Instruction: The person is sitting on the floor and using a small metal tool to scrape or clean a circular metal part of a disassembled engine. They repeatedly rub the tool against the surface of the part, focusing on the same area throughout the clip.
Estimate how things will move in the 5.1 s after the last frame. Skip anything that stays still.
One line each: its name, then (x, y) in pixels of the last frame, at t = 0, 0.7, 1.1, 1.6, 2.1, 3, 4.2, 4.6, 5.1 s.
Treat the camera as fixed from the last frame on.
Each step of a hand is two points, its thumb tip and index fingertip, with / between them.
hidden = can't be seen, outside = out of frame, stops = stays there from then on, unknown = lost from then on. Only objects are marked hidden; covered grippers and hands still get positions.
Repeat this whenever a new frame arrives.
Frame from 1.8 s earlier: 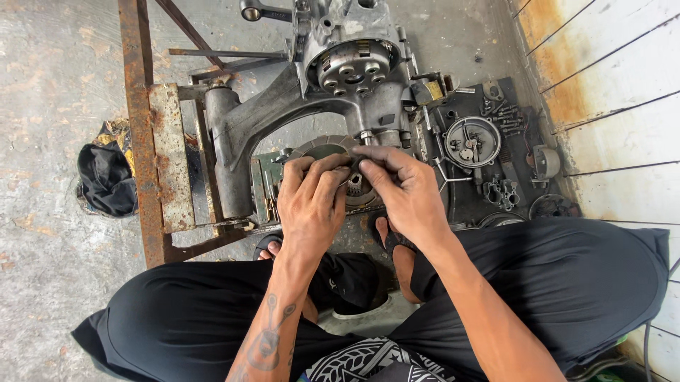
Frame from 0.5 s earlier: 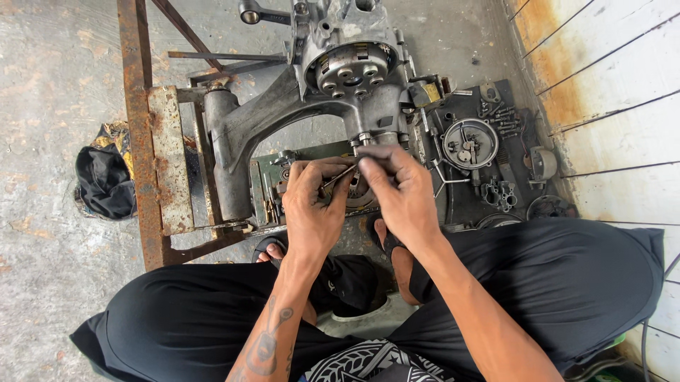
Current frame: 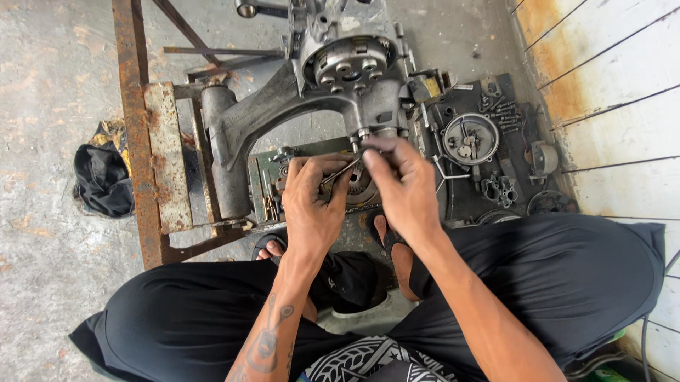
ring-shaped clutch friction plate: (334, 170) (333, 171) (321, 157) (338, 163) (336, 162) (331, 167) (327, 157) (321, 153) (338, 169)
small dark scraping tool: (363, 150) (367, 149) (358, 154) (374, 140) (371, 140) (357, 153) (366, 148) (372, 139) (365, 147)
right hand: (372, 159)/(364, 148) (373, 152)/(366, 142) (368, 156)/(355, 149) (380, 148)/(372, 138) (375, 146)/(369, 137) (363, 153)/(358, 146) (370, 153)/(363, 144) (379, 143)/(374, 134) (370, 150)/(369, 140)

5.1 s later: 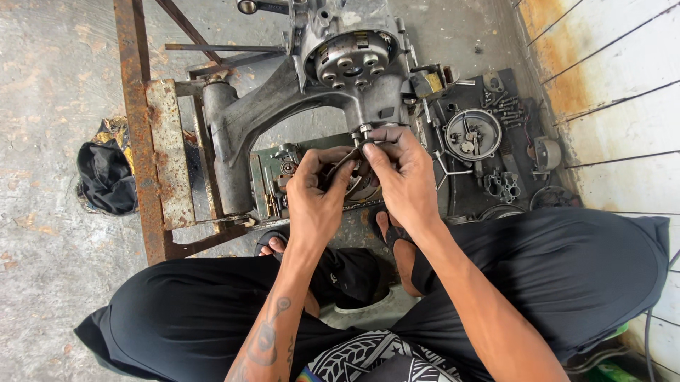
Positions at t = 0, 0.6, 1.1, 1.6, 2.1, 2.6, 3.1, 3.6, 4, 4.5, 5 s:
ring-shaped clutch friction plate: (338, 166) (339, 165) (332, 156) (320, 151) (335, 160) (339, 161) (341, 160) stops
small dark scraping tool: (365, 143) (366, 145) (373, 140) (373, 143) (376, 140) (371, 140) (370, 141) (383, 135) (372, 142) (369, 145) (375, 141)
left hand: (353, 163)/(347, 157) (350, 160)/(346, 155) (349, 164)/(350, 168) (343, 166)/(350, 174) (342, 163)/(339, 164) (348, 159)/(343, 156) (350, 159)/(347, 156) (346, 158)/(343, 150) (346, 164)/(349, 151) (342, 168)/(344, 151) (347, 166)/(348, 160)
right hand: (370, 147)/(369, 136) (372, 149)/(369, 141) (381, 145)/(375, 136) (382, 147)/(375, 138) (385, 146)/(378, 136) (375, 146)/(373, 138) (376, 148)/(373, 139) (388, 141)/(385, 132) (377, 146)/(374, 138) (373, 147)/(373, 140) (379, 145)/(379, 137)

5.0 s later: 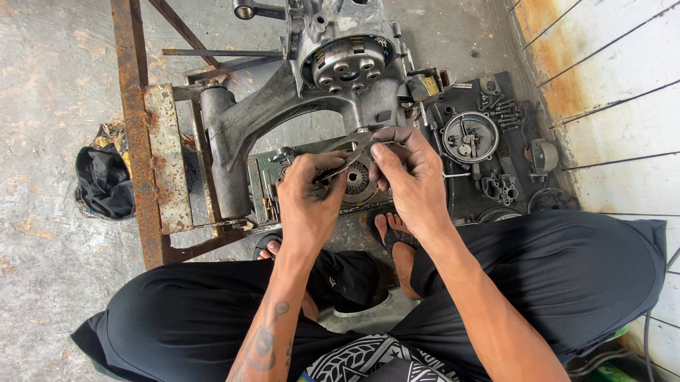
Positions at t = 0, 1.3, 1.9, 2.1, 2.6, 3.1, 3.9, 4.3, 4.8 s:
ring-shaped clutch friction plate: (340, 159) (341, 164) (337, 169) (324, 153) (324, 153) (337, 165) (341, 153) (337, 163) (341, 167)
small dark scraping tool: (372, 143) (374, 143) (370, 145) (370, 143) (369, 142) (360, 152) (376, 139) (372, 145) (369, 145)
left hand: (345, 169)/(345, 163) (351, 163)/(342, 157) (348, 170)/(344, 167) (343, 176)/(342, 170) (345, 175)/(345, 173) (347, 161)/(346, 160) (347, 168)/(344, 148) (345, 167)/(341, 160) (348, 168)/(345, 161)

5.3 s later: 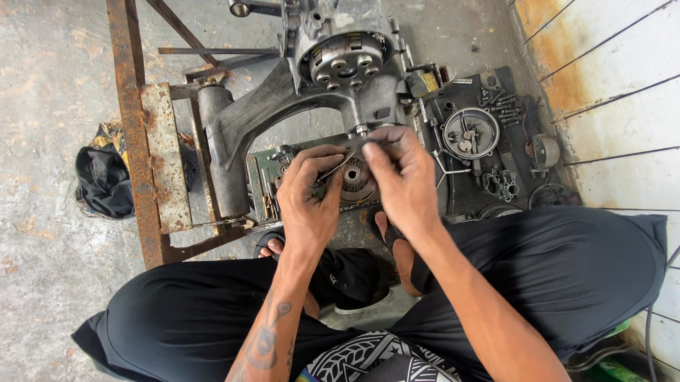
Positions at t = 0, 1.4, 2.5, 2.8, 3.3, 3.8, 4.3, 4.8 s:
ring-shaped clutch friction plate: (333, 166) (331, 163) (329, 159) (319, 151) (321, 155) (333, 163) (339, 160) (337, 159)
small dark scraping tool: (363, 144) (352, 153) (355, 149) (357, 149) (366, 143) (356, 146) (376, 133) (364, 143)
left hand: (344, 163)/(343, 159) (338, 162)/(340, 162) (345, 165)/(348, 161) (343, 169)/(353, 162) (346, 171)/(355, 167) (341, 163)/(340, 154) (342, 162)/(341, 155) (336, 163)/(335, 154)
right hand: (370, 149)/(367, 140) (358, 155)/(357, 147) (361, 151)/(355, 145) (360, 149)/(359, 146) (374, 145)/(370, 139) (365, 148)/(368, 139) (381, 139)/(381, 131) (368, 145)/(371, 136)

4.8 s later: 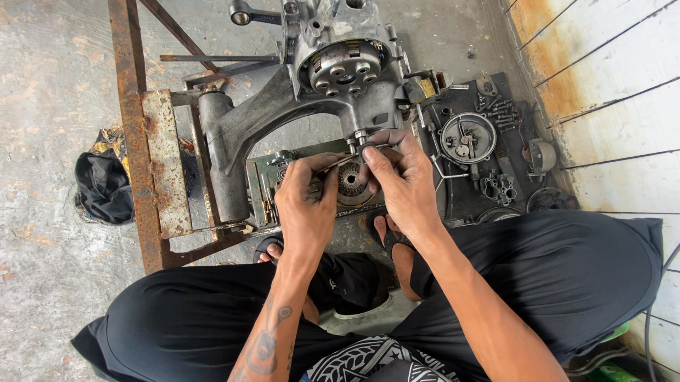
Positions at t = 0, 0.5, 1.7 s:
left hand: (336, 169)/(334, 159) (336, 168)/(340, 167) (337, 172)/(343, 174)

